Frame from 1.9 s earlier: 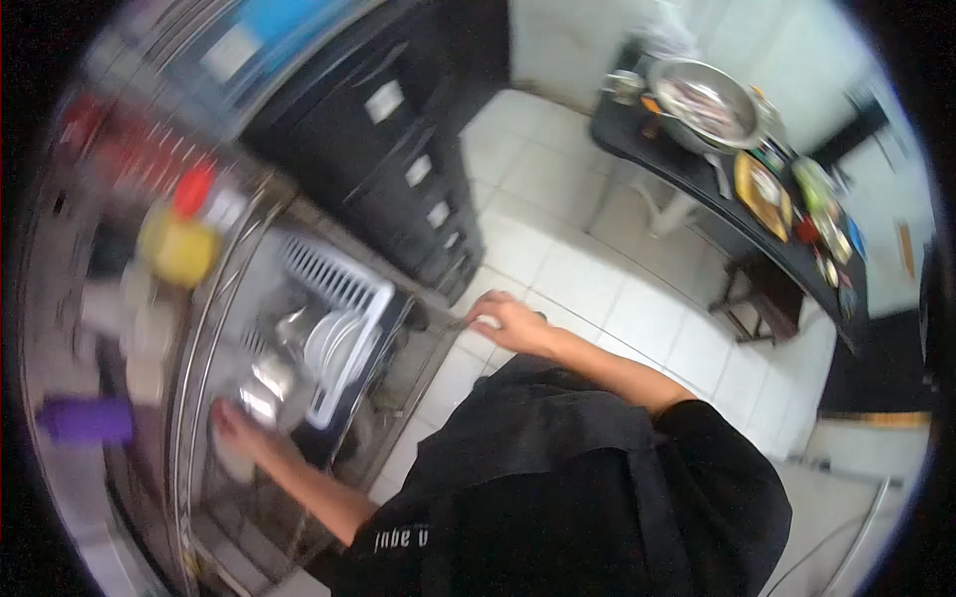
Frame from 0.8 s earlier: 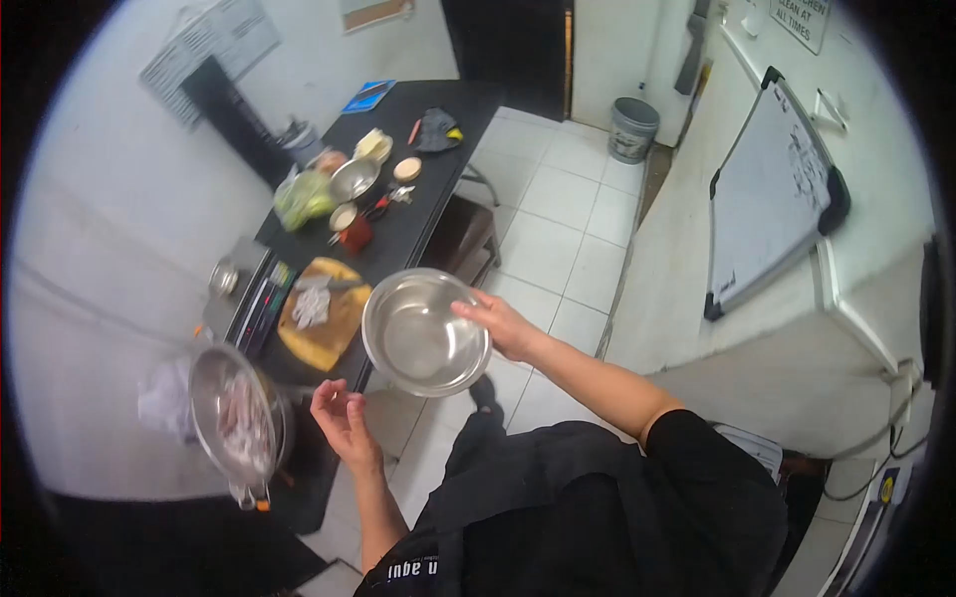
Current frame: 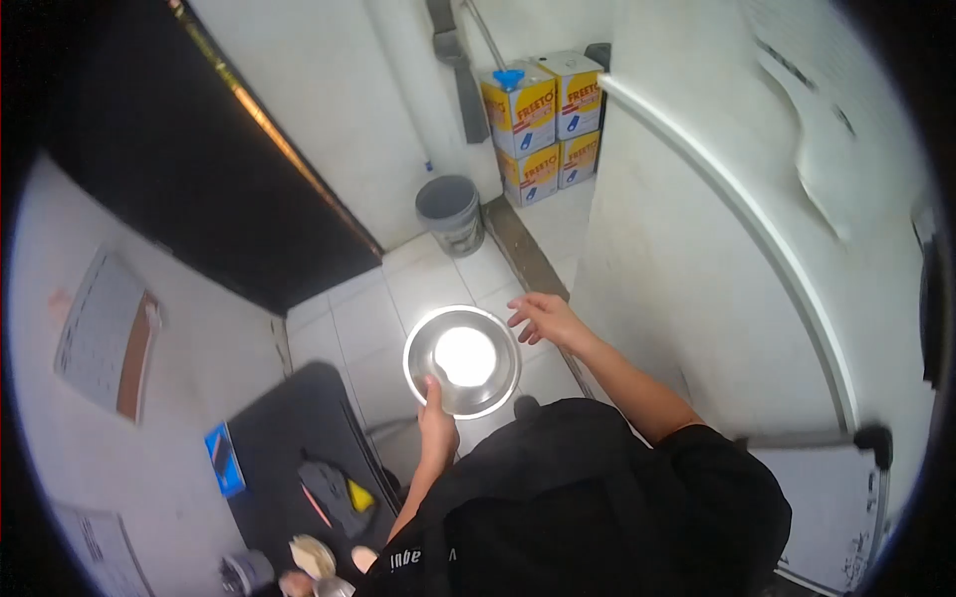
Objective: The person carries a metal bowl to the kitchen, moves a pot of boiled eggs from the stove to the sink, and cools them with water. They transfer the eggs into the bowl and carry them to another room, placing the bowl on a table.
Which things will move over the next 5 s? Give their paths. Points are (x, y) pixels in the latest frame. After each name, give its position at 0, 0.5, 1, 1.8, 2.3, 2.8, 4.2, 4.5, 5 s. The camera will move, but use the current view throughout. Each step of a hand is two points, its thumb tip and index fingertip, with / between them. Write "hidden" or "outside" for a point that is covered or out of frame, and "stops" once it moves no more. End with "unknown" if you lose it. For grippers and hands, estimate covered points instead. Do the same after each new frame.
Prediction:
stainless steel bowl: (463, 361) (447, 144) (565, 52) (669, 24) (741, 42) (772, 53) (836, 125) (844, 130) (864, 153)
left hand: (429, 376)/(432, 369) (421, 160)/(439, 176) (540, 37)/(558, 46) (658, 15)/(657, 21) (733, 32)/(733, 33) (765, 48)/(766, 46) (836, 115)/(836, 119) (845, 121)/(844, 123) (866, 145)/(866, 149)
right hand: (518, 299)/(509, 308) (518, 147)/(522, 153) (568, 89)/(571, 98) (698, 52)/(698, 58) (766, 64)/(765, 67) (789, 72)/(789, 74) (832, 134)/(826, 135) (841, 143)/(836, 143) (857, 155)/(853, 157)

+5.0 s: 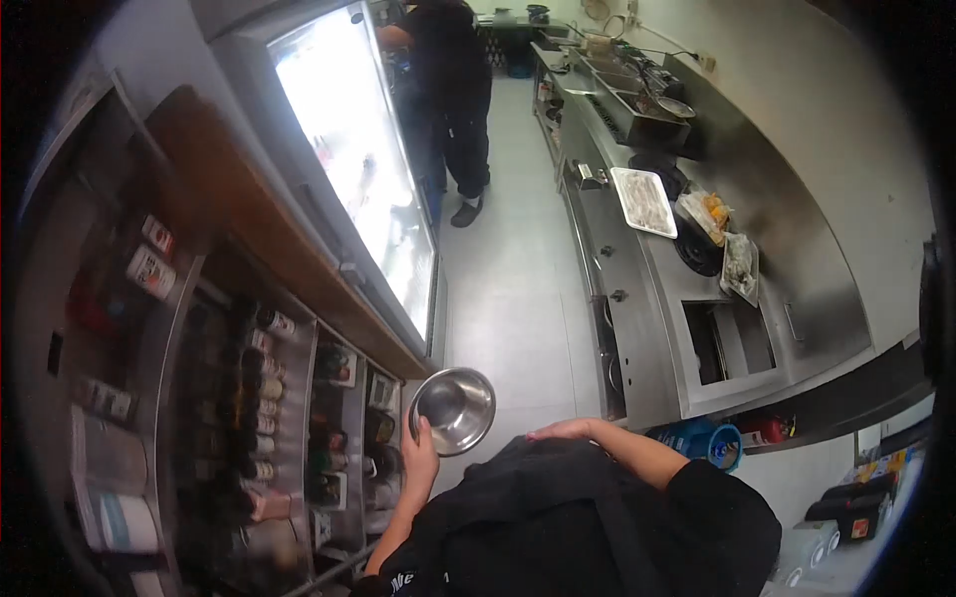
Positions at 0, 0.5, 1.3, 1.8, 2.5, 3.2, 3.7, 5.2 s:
stainless steel bowl: (453, 410) (509, 231) (497, 94) (520, 55) (507, 19) (515, 35) (499, 16) (492, 15)
gray and yellow cloth: hidden hidden (560, 68) (560, 68) (560, 68) (551, 62) (528, 24) (514, 12)
left hand: (422, 419)/(416, 408) (484, 227)/(482, 221) (482, 87)/(481, 90) (508, 47)/(508, 49) (501, 17)/(498, 22) (506, 29)/(508, 36) (492, 12)/(494, 18) (486, 12)/(484, 17)
right hand: (531, 435)/(528, 443) (550, 297)/(546, 316) (531, 139)/(535, 148) (538, 94)/(539, 100) (557, 57)/(559, 58) (552, 59)/(554, 57) (533, 21)/(529, 22) (518, 9)/(514, 11)

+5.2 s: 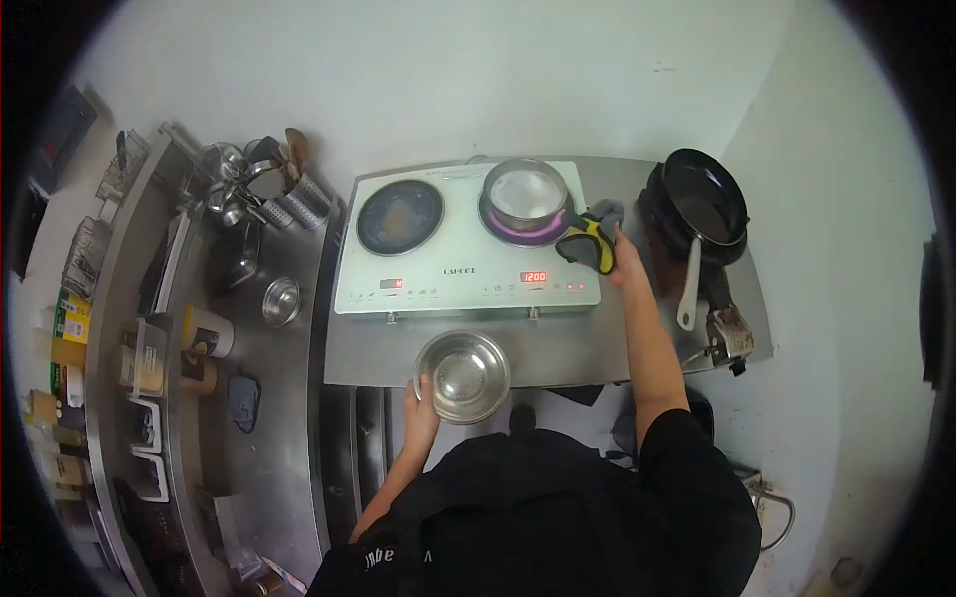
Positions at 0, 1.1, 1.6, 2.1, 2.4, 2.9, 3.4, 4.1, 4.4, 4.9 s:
stainless steel bowl: (463, 376) (472, 355) (461, 365) (486, 374) (536, 370) (595, 363) stops
gray and yellow cloth: (590, 237) (549, 239) (569, 302) (628, 475) (655, 548) (696, 586) outside outside outside outside
small steel pot: (526, 197) (527, 195) (540, 237) (628, 402) (690, 498) (727, 549) (724, 563) (720, 577) (719, 579) (725, 591)
white boiled eggs: hidden hidden (544, 241) (628, 414) (687, 497) (726, 547) (725, 561) (717, 568) (715, 573) (726, 582)
left hand: (422, 378)/(418, 378) (439, 353)/(440, 359) (431, 366)/(425, 367) (459, 381)/(450, 370) (520, 383)/(513, 375) (557, 362)/(523, 362) (595, 347)/(588, 331) (598, 327)/(591, 307) (571, 307)/(562, 288) (712, 471)/(728, 462)
right hand: (615, 223)/(592, 226) (549, 213)/(544, 227) (575, 275)/(566, 289) (643, 468)/(642, 465) (683, 548)/(679, 541) (713, 582)/(706, 579) (711, 591)/(707, 586) outside/(701, 596) outside outside

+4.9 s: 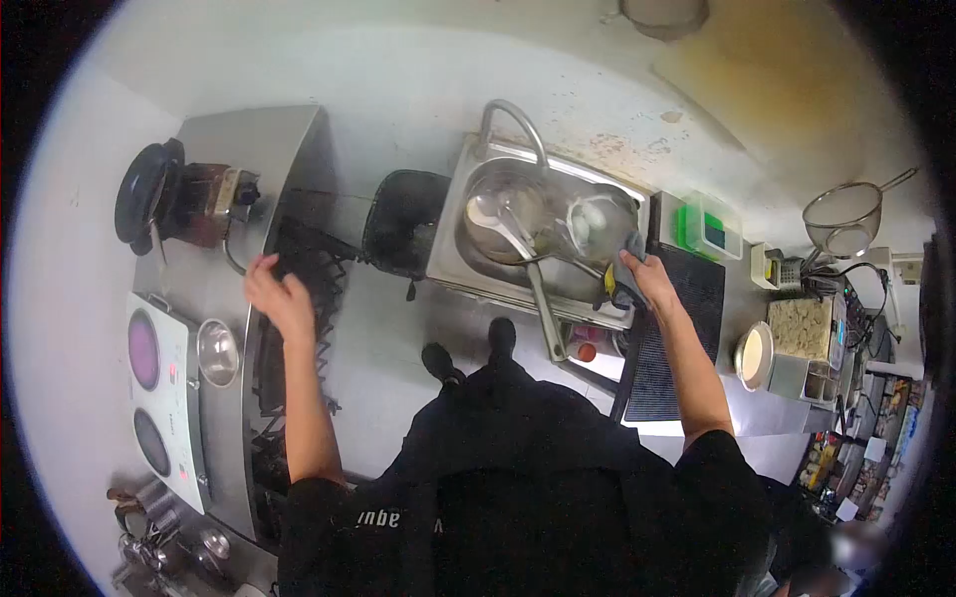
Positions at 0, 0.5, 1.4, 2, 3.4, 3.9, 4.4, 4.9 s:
gray and yellow cloth: (623, 275) (662, 273) (664, 287) (618, 266) (571, 265) (568, 251) (601, 263) (623, 273)
small steel pot: (600, 225) (631, 228) (637, 239) (584, 214) (534, 223) (529, 208) (561, 223) (597, 229)
white boiled eggs: (589, 219) (619, 227) (624, 241) (570, 219) (521, 224) (516, 210) (552, 225) (582, 231)
left hand: (286, 278)/(274, 258) (434, 188)/(439, 164) (482, 167)/(498, 144) (501, 155)/(491, 130) (329, 370)/(306, 360) (324, 344)/(297, 332) (455, 258)/(443, 240) (480, 276)/(474, 256)
right hand: (623, 253)/(623, 265) (659, 261)/(658, 269) (659, 283)/(674, 289) (612, 250)/(623, 254) (570, 240)/(571, 241) (562, 229)/(568, 234) (595, 254)/(614, 258) (621, 274)/(639, 271)

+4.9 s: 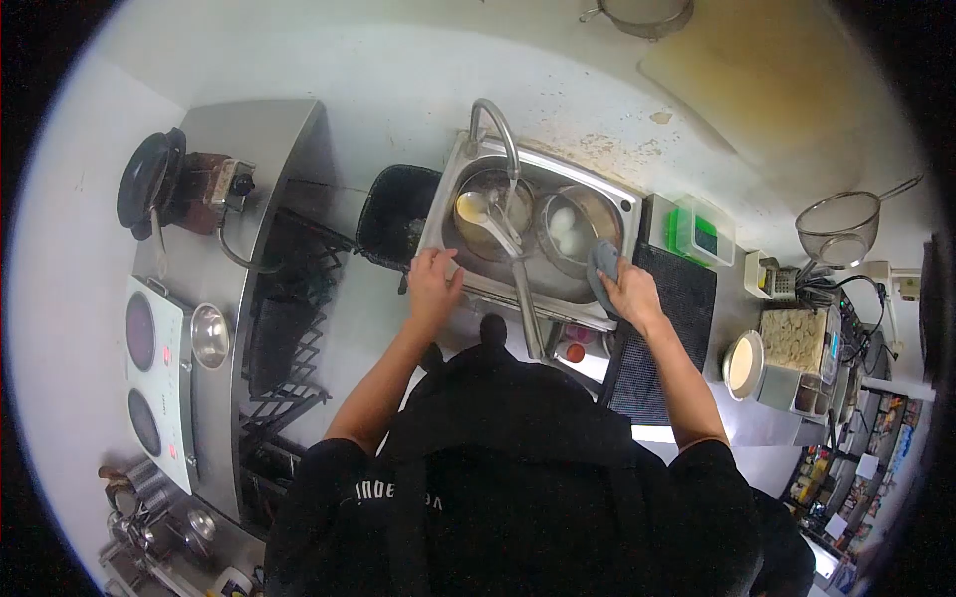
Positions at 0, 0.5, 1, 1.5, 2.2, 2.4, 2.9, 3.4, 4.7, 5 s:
stainless steel bowl: (209, 336) (209, 336) (209, 336) (209, 336) (232, 320) (267, 299) (349, 287) (394, 264) (510, 225) (508, 224)
gray and yellow cloth: (603, 273) (564, 249) (556, 245) (555, 239) (551, 251) (552, 246) (558, 247) (568, 239) (556, 226) (553, 225)
small steel pot: (578, 228) (528, 207) (521, 199) (523, 195) (524, 204) (527, 201) (529, 206) (534, 210) (544, 186) (539, 186)
white boiled eggs: (563, 230) (514, 213) (502, 210) (499, 211) (510, 216) (511, 214) (515, 215) (526, 217) (507, 217) (506, 218)
left hand: (460, 271)/(453, 251) (427, 284)/(419, 266) (346, 327)/(329, 315) (245, 350)/(232, 366) (236, 345)/(226, 342) (265, 329)/(254, 319) (336, 311)/(328, 296) (379, 286)/(371, 267) (506, 231)/(500, 215) (504, 234)/(495, 217)
right hand: (601, 275)/(620, 272) (559, 231)/(572, 230) (551, 224)/(556, 226) (546, 221)/(549, 225) (547, 231)/(550, 244) (547, 229)/(552, 240) (553, 229)/(556, 237) (560, 229)/(580, 238) (562, 241)/(577, 231) (562, 241)/(572, 231)

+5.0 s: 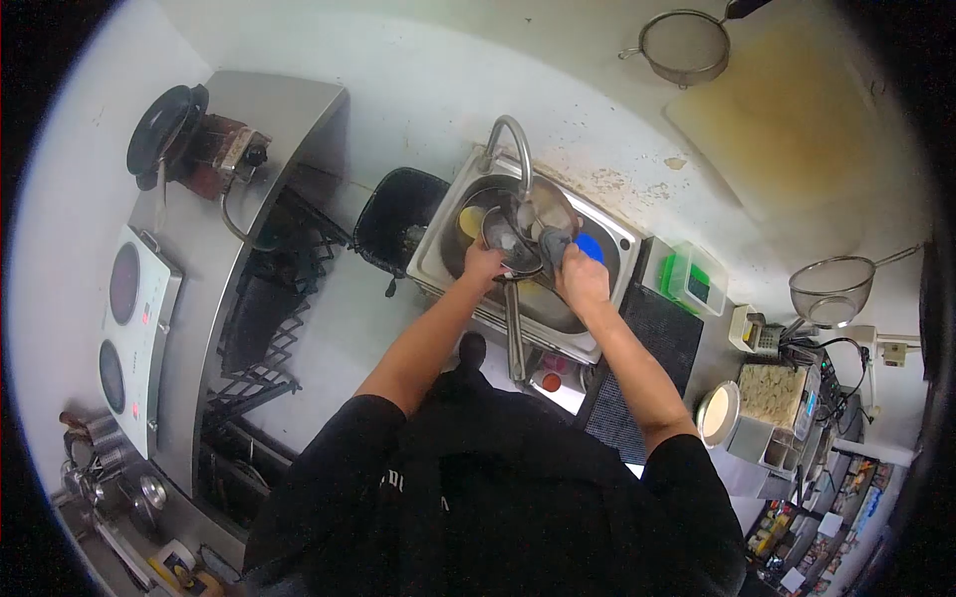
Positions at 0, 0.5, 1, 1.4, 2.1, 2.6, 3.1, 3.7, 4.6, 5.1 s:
stainless steel bowl: (509, 243) (512, 241) (507, 248) (474, 263) (424, 274) (410, 270) (332, 272) (272, 266) (232, 557) outside
gray and yellow cloth: (554, 251) (552, 255) (562, 254) (563, 266) (541, 260) (552, 250) (495, 183) (490, 173) (177, 490) outside
small steel pot: (545, 212) (551, 211) (554, 213) (538, 229) (504, 232) (492, 239) (492, 239) (492, 239) hidden hidden
white boiled eggs: (508, 237) (515, 239) (505, 248) (474, 258) (428, 270) (415, 264) (343, 267) (279, 261) (231, 545) outside
left hand: (503, 253)/(498, 234) (502, 255)/(498, 232) (492, 262)/(484, 238) (459, 279)/(455, 252) (403, 299)/(399, 275) (388, 296)/(385, 271) (311, 304)/(313, 281) (264, 304)/(260, 287) (249, 559)/(238, 554) outside
right hand: (561, 268)/(572, 259) (557, 271)/(570, 263) (566, 274)/(579, 264) (559, 266)/(580, 270) (539, 247)/(540, 263) (552, 259)/(565, 249) (505, 169)/(502, 173) (498, 170)/(509, 153) (166, 494)/(165, 478) outside

